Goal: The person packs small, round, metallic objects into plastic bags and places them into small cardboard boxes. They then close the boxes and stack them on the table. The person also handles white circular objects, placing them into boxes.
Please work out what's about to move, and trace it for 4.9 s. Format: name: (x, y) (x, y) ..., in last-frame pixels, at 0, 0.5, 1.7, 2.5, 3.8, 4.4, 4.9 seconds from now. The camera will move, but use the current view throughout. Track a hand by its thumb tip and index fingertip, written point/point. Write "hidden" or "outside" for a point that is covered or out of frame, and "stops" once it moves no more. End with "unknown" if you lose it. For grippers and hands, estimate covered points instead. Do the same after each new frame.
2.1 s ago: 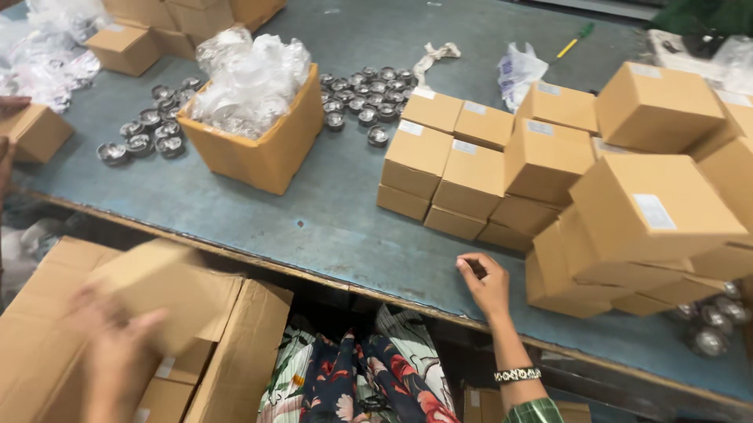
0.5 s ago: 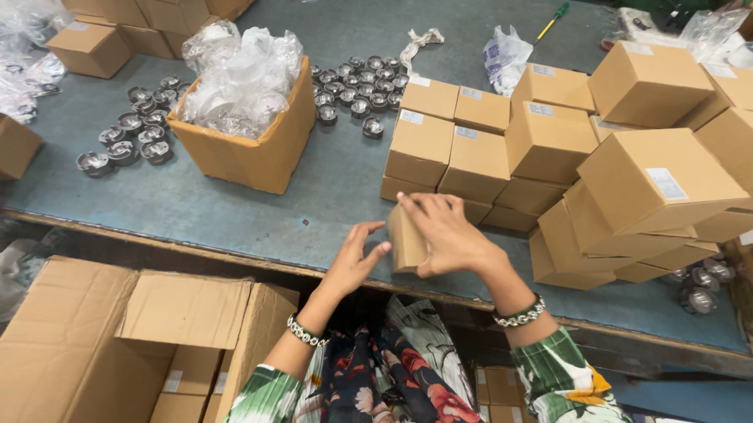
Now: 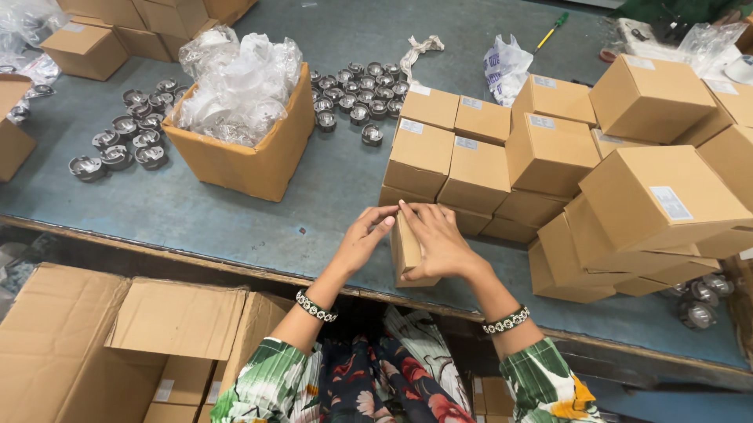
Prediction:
small brown cardboard box: (414, 250) (409, 255) (392, 260) (391, 263) (377, 253) (364, 255) (364, 255)
white and metal round part in clear bag: hidden hidden hidden hidden hidden (335, 215) (289, 230)
left hand: (390, 221)/(396, 209) (400, 222)/(398, 232) (379, 231)/(381, 213) (388, 289)/(396, 261) (392, 249)/(389, 242) (316, 222)/(330, 206) (245, 238)/(289, 217)
right hand: (405, 281)/(404, 201) (408, 286)/(392, 206) (369, 295)/(431, 237) (403, 252)/(412, 230) (427, 254)/(417, 257) (426, 254)/(416, 257) (429, 249)/(435, 237)

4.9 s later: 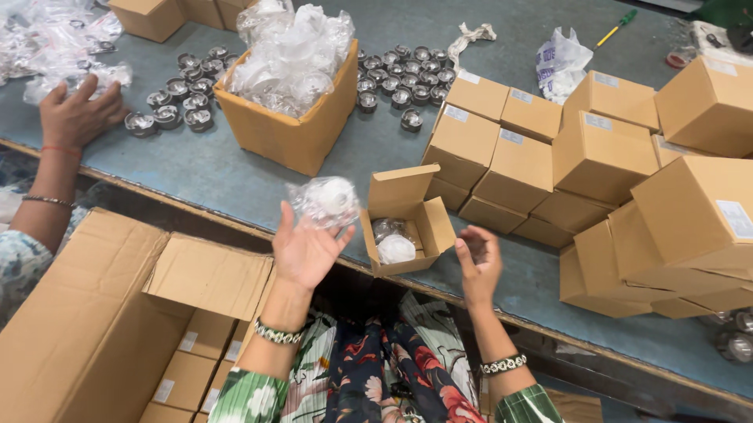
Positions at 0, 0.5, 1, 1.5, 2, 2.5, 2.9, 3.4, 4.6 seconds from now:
white and metal round part in clear bag: (326, 202) (345, 241) (331, 236) (346, 242) (335, 214) (346, 208) stops
white round wrapper: (395, 248) (388, 246) (445, 211) (458, 224) (454, 210) (470, 220) (417, 262) (408, 273) (411, 260)
left hand: (283, 205)/(325, 190) (327, 242)/(354, 238) (314, 237)/(330, 229) (333, 242)/(347, 231) (334, 212)/(318, 200) (342, 204)/(327, 186) (417, 281)/(405, 248) (403, 267)/(400, 253) (397, 281)/(398, 263)
right hand: (460, 240)/(467, 229) (386, 262)/(389, 229) (471, 202)/(450, 189) (482, 211)/(457, 193) (480, 202)/(452, 193) (478, 218)/(459, 201) (427, 253)/(421, 235) (413, 269)/(404, 246) (429, 260)/(427, 240)

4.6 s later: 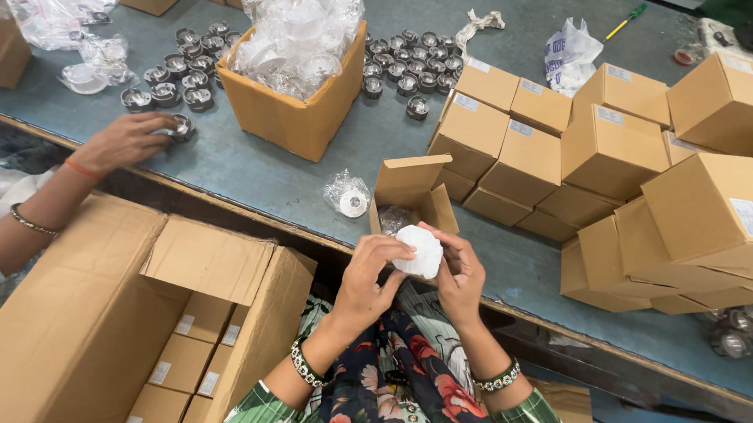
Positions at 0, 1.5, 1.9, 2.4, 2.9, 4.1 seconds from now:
white and metal round part in clear bag: (349, 197) (349, 197) (349, 197) (349, 197) (349, 197) (333, 181)
white round wrapper: (416, 251) (424, 255) (385, 212) outside outside hidden
left hand: (403, 273)/(406, 254) (417, 283)/(409, 259) (363, 218)/(373, 215) (269, 0)/outside (295, 10)/(303, 0) (322, 179)/(325, 168)
right hand: (435, 252)/(434, 232) (423, 265)/(419, 241) (441, 250)/(428, 238) (485, 243)/(483, 236) (478, 243)/(477, 237) (478, 245)/(477, 241)

